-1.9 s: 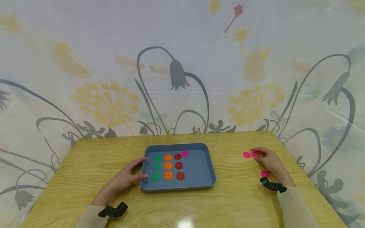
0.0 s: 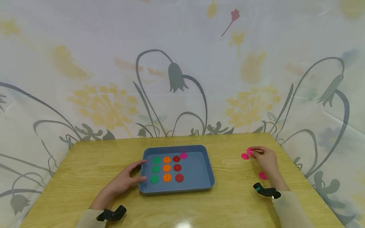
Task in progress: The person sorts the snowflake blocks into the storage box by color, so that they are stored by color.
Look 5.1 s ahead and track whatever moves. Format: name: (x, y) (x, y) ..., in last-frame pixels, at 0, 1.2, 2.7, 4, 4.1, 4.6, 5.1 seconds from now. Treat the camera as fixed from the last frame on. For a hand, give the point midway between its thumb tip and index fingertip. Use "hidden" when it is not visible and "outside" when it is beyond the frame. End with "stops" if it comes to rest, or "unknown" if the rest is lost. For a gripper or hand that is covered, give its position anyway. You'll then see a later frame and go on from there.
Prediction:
pink snowflake block: (250, 152) (197, 154) (185, 161) stops
right hand: (252, 149) (198, 152) (188, 159) (200, 147) (206, 145) (242, 147) (246, 153)

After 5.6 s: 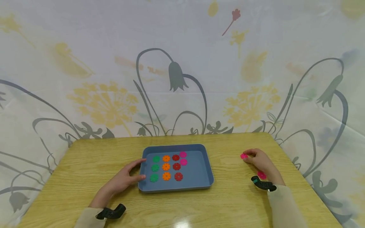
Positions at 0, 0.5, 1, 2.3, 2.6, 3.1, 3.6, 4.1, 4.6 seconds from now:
pink snowflake block: (244, 156) (246, 155) (246, 155) (232, 155) (224, 155) (208, 157) (196, 161) (189, 162) (187, 165)
right hand: (243, 155) (245, 154) (245, 153) (233, 153) (225, 154) (210, 156) (198, 159) (191, 159) (189, 162)

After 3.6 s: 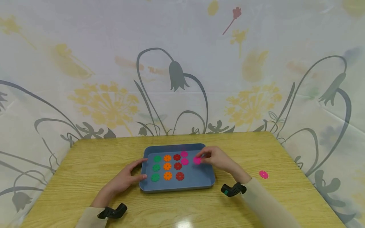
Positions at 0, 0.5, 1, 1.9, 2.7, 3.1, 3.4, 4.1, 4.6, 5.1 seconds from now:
pink snowflake block: (197, 160) (190, 162) (188, 165) (187, 168) stops
right hand: (199, 159) (192, 159) (190, 162) (189, 164) (190, 163) (190, 160) (193, 155) (244, 157) (265, 169) (262, 173)

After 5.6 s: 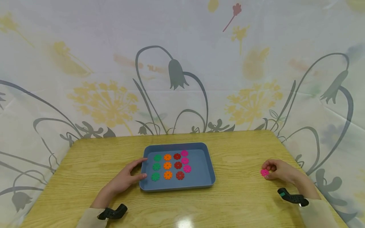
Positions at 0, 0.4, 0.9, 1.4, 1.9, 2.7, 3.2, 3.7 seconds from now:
pink snowflake block: (265, 172) (266, 171) (264, 170) (253, 163) (233, 161) (203, 159) (192, 168) (190, 172)
right hand: (264, 173) (264, 172) (264, 167) (254, 161) (235, 158) (206, 156) (195, 165) (192, 168)

